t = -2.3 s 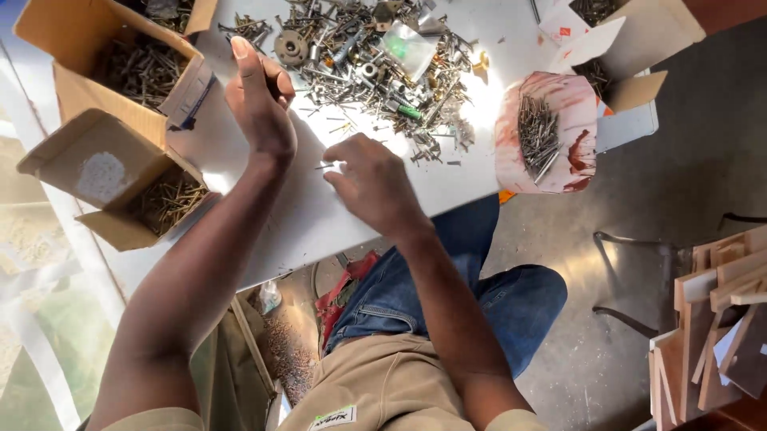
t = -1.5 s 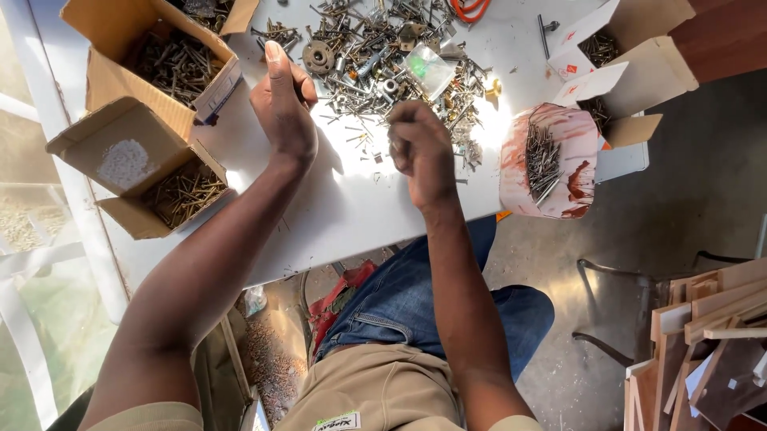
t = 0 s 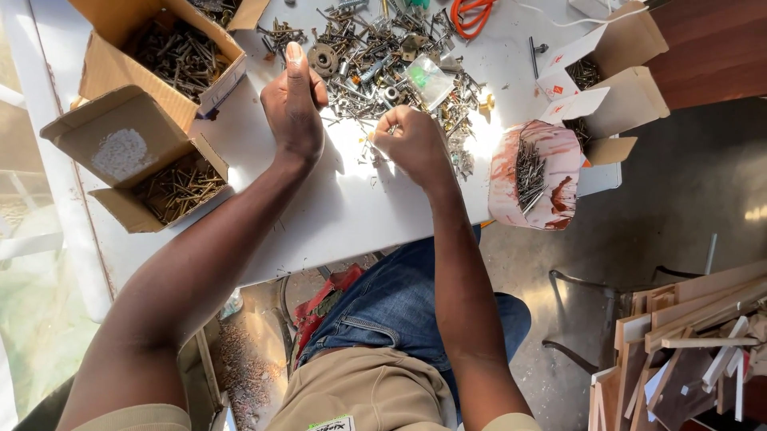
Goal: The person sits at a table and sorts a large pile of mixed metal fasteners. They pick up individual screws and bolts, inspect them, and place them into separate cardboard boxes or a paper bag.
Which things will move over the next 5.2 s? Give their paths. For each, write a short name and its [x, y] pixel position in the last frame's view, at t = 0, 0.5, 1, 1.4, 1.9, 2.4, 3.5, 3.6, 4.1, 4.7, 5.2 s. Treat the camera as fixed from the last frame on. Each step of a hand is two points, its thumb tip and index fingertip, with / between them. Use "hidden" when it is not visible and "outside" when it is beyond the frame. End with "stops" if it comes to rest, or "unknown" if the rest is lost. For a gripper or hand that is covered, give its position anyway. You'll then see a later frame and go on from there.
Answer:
handful of small screws: hidden hidden hidden hidden hidden hidden hidden hidden [294, 100] [299, 103] [315, 117]
left hand: [295, 58]/[327, 103] [295, 54]/[325, 102] [303, 55]/[329, 105] [299, 55]/[324, 106] [311, 58]/[327, 110] [408, 143]/[401, 136] [352, 99]/[369, 127] [337, 97]/[352, 119] [270, 40]/[293, 77] [273, 42]/[303, 81] [296, 52]/[315, 99]
right hand: [380, 139]/[381, 140] [362, 147]/[375, 143] [442, 133]/[437, 138] [385, 129]/[396, 148] [408, 153]/[395, 145] [420, 140]/[399, 135] [358, 98]/[350, 82] [322, 100]/[306, 86] [401, 108]/[401, 109] [360, 143]/[363, 153] [379, 108]/[381, 111]

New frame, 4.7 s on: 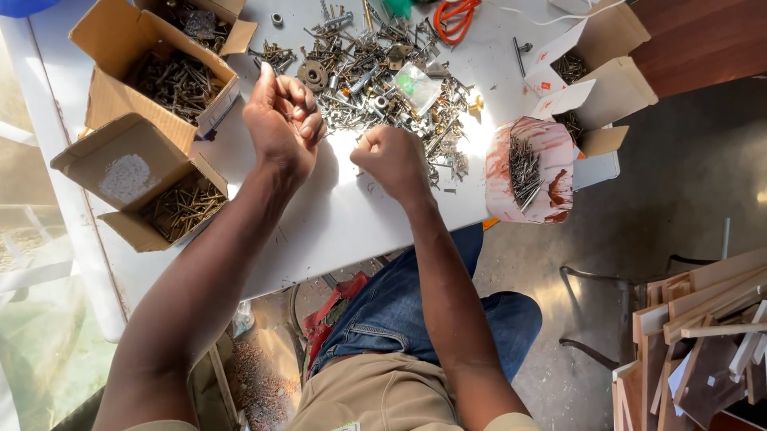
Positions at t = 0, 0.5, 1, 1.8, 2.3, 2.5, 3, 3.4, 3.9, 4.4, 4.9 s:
small clear plastic bag: [418, 87] [418, 87] [418, 87] [418, 87] [408, 85] [378, 75] [337, 44] stops
handful of small screws: [295, 122] [311, 134] [297, 123] [315, 137] [306, 125] [309, 123] [305, 122] [313, 126] [313, 125] [324, 130] [331, 139]
left hand: [266, 68]/[297, 101] [289, 75]/[310, 118] [270, 65]/[297, 112] [290, 74]/[320, 119] [281, 67]/[306, 118] [286, 63]/[308, 116] [278, 60]/[301, 113] [287, 61]/[308, 114] [286, 64]/[308, 112] [301, 68]/[332, 126] [330, 82]/[343, 136]
right hand: [357, 155]/[360, 164] [372, 121]/[374, 123] [379, 157]/[373, 168] [333, 133]/[336, 130] [410, 110]/[417, 108] [391, 105]/[392, 100] [394, 116]/[396, 95] [362, 112]/[402, 89] [391, 133]/[400, 111] [423, 171]/[431, 177] [423, 153]/[422, 151]

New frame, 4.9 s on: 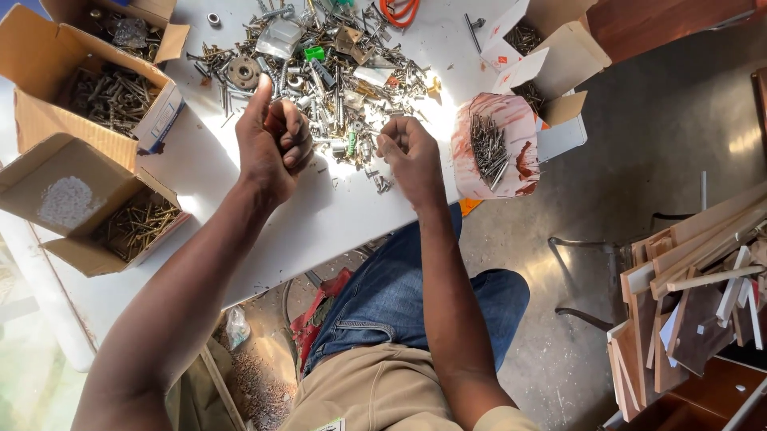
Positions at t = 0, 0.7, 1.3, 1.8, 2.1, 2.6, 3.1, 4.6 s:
green plastic wall plug: [351, 141] [351, 141] [351, 141] [351, 141] [351, 141] [353, 130] [349, 85] [345, 77]
right hand: [382, 140]/[380, 137] [377, 153]/[383, 151] [373, 134]/[378, 125] [373, 131]/[391, 138] [384, 126]/[395, 138] [352, 133]/[366, 148] [338, 94]/[349, 85] [386, 116]/[377, 122]

